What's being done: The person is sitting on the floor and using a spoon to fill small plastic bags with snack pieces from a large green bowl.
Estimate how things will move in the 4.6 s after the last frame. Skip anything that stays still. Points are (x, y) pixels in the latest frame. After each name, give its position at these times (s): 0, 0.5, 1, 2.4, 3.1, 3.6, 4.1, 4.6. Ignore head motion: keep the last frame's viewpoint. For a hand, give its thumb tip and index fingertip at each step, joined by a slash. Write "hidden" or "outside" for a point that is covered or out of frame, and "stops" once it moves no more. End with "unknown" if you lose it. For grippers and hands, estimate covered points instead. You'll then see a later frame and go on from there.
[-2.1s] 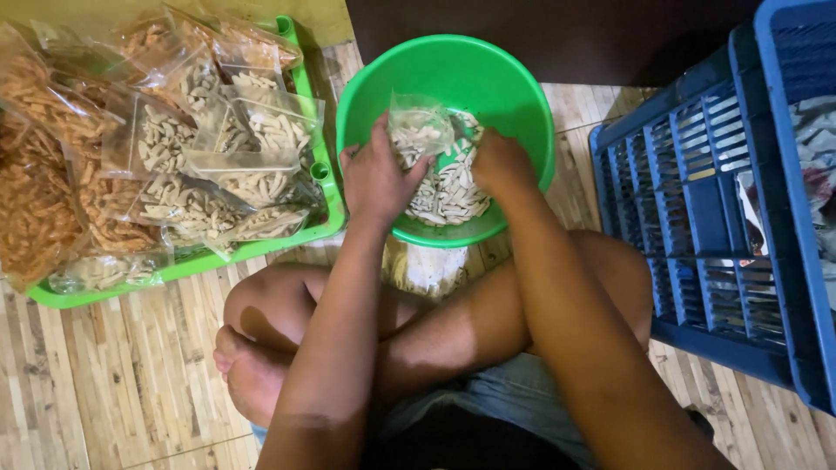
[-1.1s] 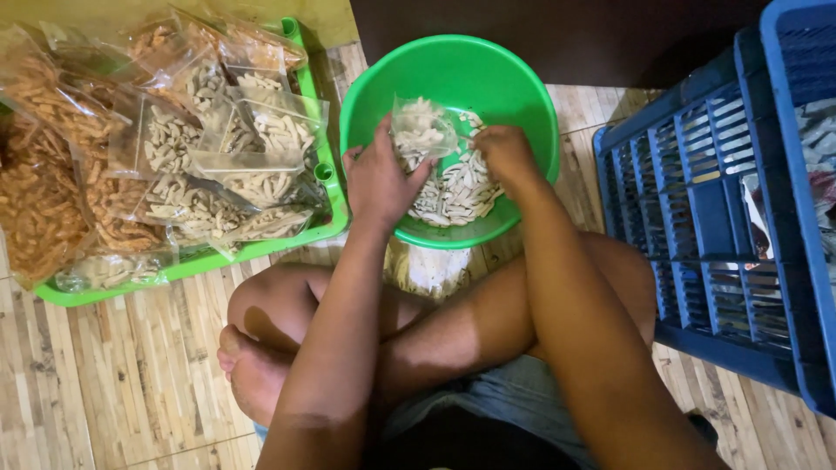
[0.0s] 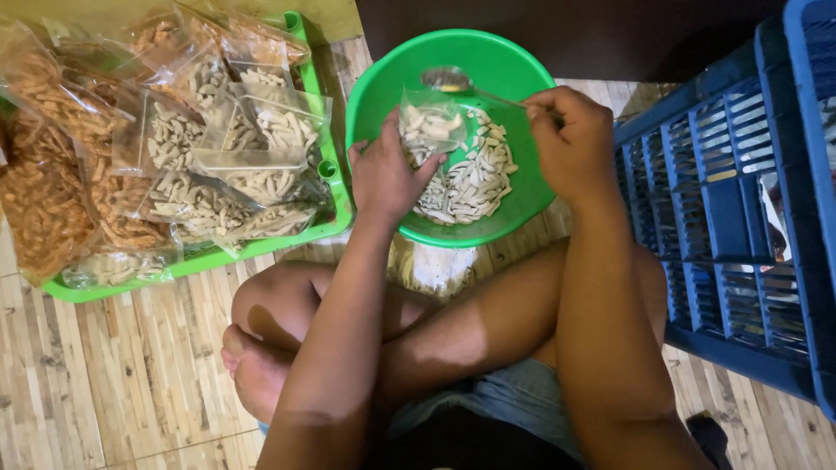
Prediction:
metal spoon: (473, 89) (495, 124) (470, 138) (478, 181) (520, 115) (472, 106) (510, 95) (488, 172)
left hand: (443, 162)/(398, 113) (443, 165)/(399, 116) (432, 159)/(385, 107) (437, 151)/(381, 105) (442, 160)/(399, 110) stops
right hand: (535, 109)/(524, 106) (523, 140)/(527, 134) (495, 159)/(491, 146) (498, 169)/(493, 174) (584, 126)/(562, 127) (523, 132)/(508, 115) (552, 132)/(541, 116) (522, 169)/(525, 179)

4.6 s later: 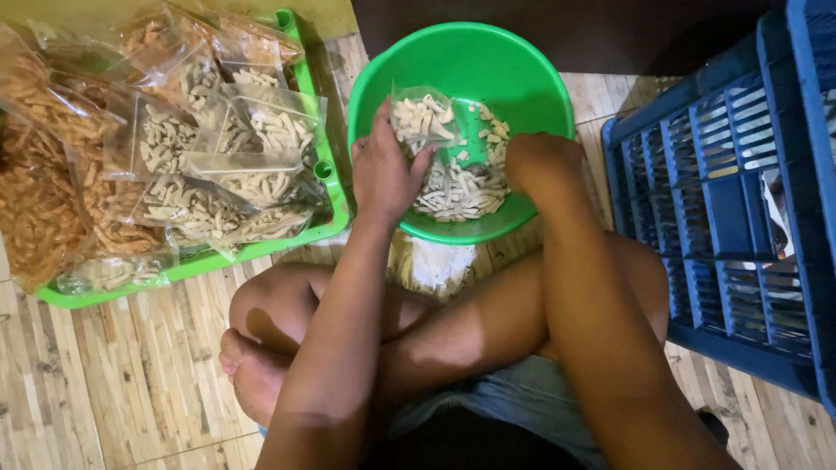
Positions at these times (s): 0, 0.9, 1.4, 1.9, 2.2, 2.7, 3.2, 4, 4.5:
small clear plastic bag of pale snack sticks: (422, 119) (415, 115) (406, 113) (415, 116) (420, 120) (415, 119) stops
metal spoon: (486, 170) (477, 181) (489, 163) (508, 118) (471, 102) (497, 78) (467, 142) (467, 181) (504, 150)
left hand: (436, 154)/(391, 106) (433, 150)/(383, 104) (423, 152)/(371, 104) (428, 147)/(378, 99) (431, 149)/(384, 98) (426, 150)/(379, 98) (420, 155)/(373, 104) (423, 148)/(372, 98) (426, 143)/(373, 95)
right hand: (520, 167)/(523, 176) (495, 173)/(495, 175) (536, 149)/(517, 157) (580, 120)/(556, 125) (521, 108)/(515, 105) (562, 111)/(541, 97) (508, 141)/(506, 149) (484, 169)/(479, 172) (543, 143)/(538, 141)

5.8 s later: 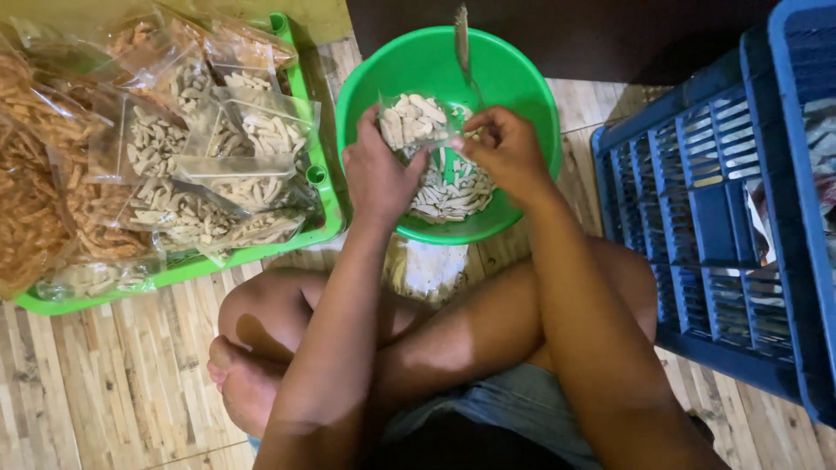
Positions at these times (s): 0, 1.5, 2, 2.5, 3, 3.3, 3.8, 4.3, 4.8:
small clear plastic bag of pale snack sticks: (414, 124) (438, 131) (436, 135) (441, 130) (440, 128) (445, 134) (434, 126) (427, 115) (419, 117)
metal spoon: (466, 65) (457, 73) (461, 99) (454, 88) (460, 84) (461, 84) (472, 77) (483, 55) (472, 54)
left hand: (430, 156)/(378, 108) (396, 129)/(402, 129) (389, 121)/(395, 121) (398, 122)/(407, 122) (398, 123)/(406, 123) (417, 131)/(422, 131) (390, 117)/(397, 117) (442, 163)/(393, 106) (460, 151)/(390, 101)
right hand: (457, 147)/(465, 130) (466, 139)/(476, 139) (470, 155)/(487, 151) (477, 148)/(485, 139) (470, 147)/(476, 137) (472, 144)/(474, 138) (469, 149)/(474, 137) (463, 125)/(463, 117) (439, 140)/(447, 130)

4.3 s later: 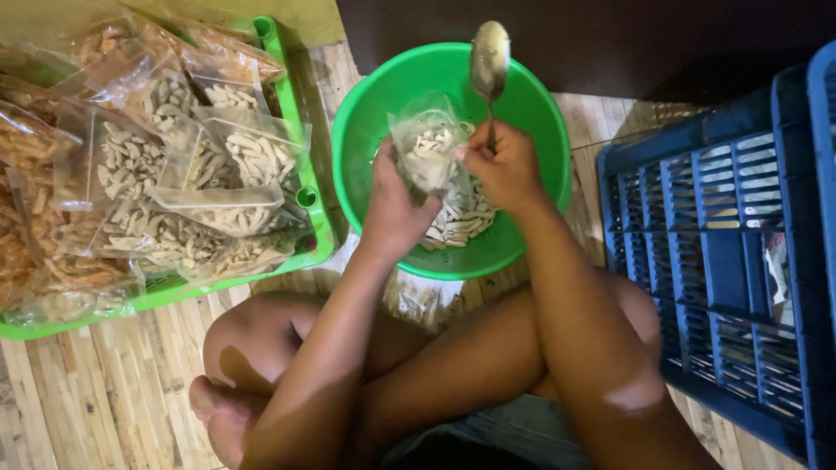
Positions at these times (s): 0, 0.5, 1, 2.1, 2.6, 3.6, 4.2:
small clear plastic bag of pale snack sticks: (427, 145) (419, 151) (401, 157) (405, 159) (419, 159) (404, 154) (398, 155)
metal spoon: (490, 81) (479, 84) (467, 111) (456, 167) (500, 118) (476, 107) (449, 153)
left hand: (443, 198)/(391, 135) (463, 188)/(388, 136) (425, 195)/(374, 126) (427, 197)/(373, 130) (435, 204)/(388, 135) (427, 192)/(371, 124) (419, 198)/(368, 124)
right hand: (465, 153)/(466, 146) (441, 173)/(449, 162) (509, 141)/(503, 147) (474, 170)/(461, 169) (553, 140)/(538, 132) (526, 133)/(521, 127) (473, 177)/(463, 162)

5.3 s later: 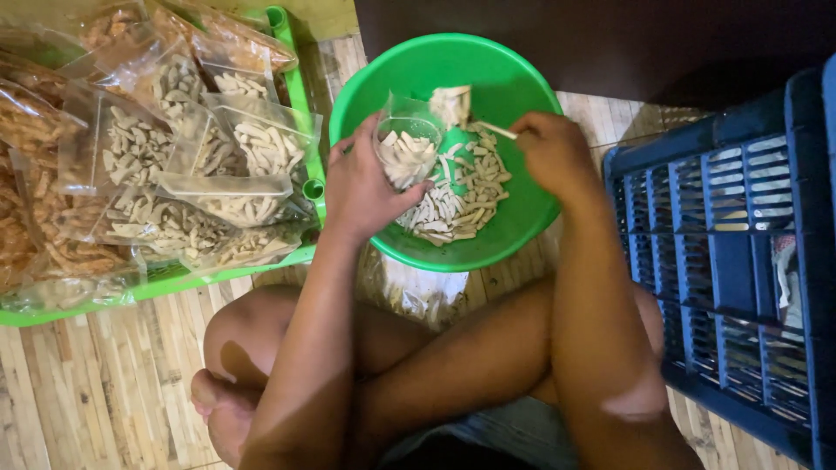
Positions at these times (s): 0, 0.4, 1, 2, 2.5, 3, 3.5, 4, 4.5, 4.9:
small clear plastic bag of pale snack sticks: (408, 148) (409, 145) (409, 146) (405, 143) (402, 145) (408, 146) (407, 146) (401, 144) (396, 140) (391, 135)
metal spoon: (478, 121) (486, 102) (487, 74) (451, 183) (460, 165) (500, 100) (460, 117) (467, 131) (465, 197) (471, 205)
left hand: (427, 191)/(380, 116) (429, 195)/(381, 118) (428, 193)/(381, 117) (430, 196)/(378, 119) (426, 189)/(367, 111) (426, 194)/(378, 116) (427, 192)/(376, 114) (427, 191)/(370, 114) (422, 184)/(360, 109) (420, 179)/(353, 104)
right hand: (521, 141)/(509, 135) (549, 134)/(530, 121) (552, 117)/(534, 105) (472, 188)/(460, 188) (485, 161)/(474, 162) (546, 132)/(543, 122) (514, 132)/(508, 129) (503, 148)/(495, 140) (489, 192)/(479, 200) (498, 190)/(488, 197)

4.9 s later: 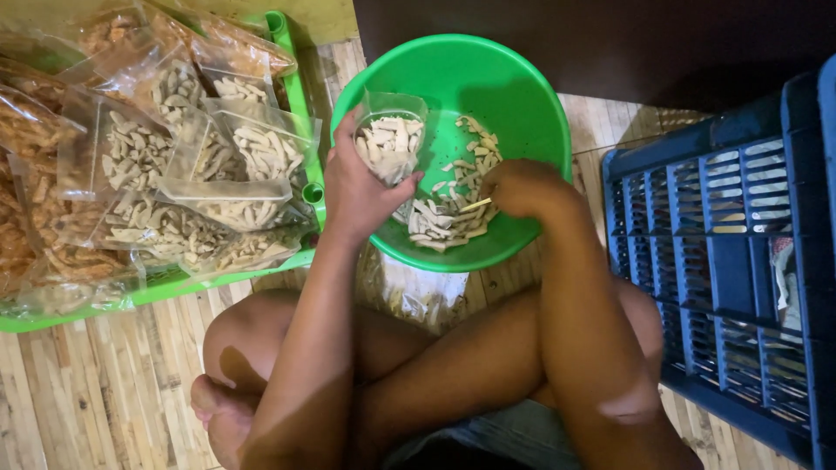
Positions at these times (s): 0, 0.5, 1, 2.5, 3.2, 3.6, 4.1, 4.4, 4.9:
small clear plastic bag of pale snack sticks: (391, 138) (390, 136) (410, 151) (389, 138) (396, 140) (409, 148) (406, 146) (402, 144) (395, 140)
metal spoon: (470, 208) (484, 193) (477, 123) (473, 209) (496, 180) (479, 121) (485, 83) (474, 142) (469, 212)
left hand: (420, 182)/(353, 107) (424, 179)/(356, 107) (437, 189)/(380, 116) (423, 179)/(352, 107) (429, 175)/(360, 111) (436, 185)/(379, 116) (432, 184)/(372, 114) (426, 190)/(365, 114) (426, 182)/(356, 109)
right hand: (498, 192)/(487, 199) (536, 179)/(524, 184) (536, 139)/(526, 133) (496, 196)/(485, 204) (560, 172)/(540, 177) (541, 138)/(529, 128) (557, 118)/(545, 108) (523, 167)/(513, 154) (497, 204)/(491, 210)

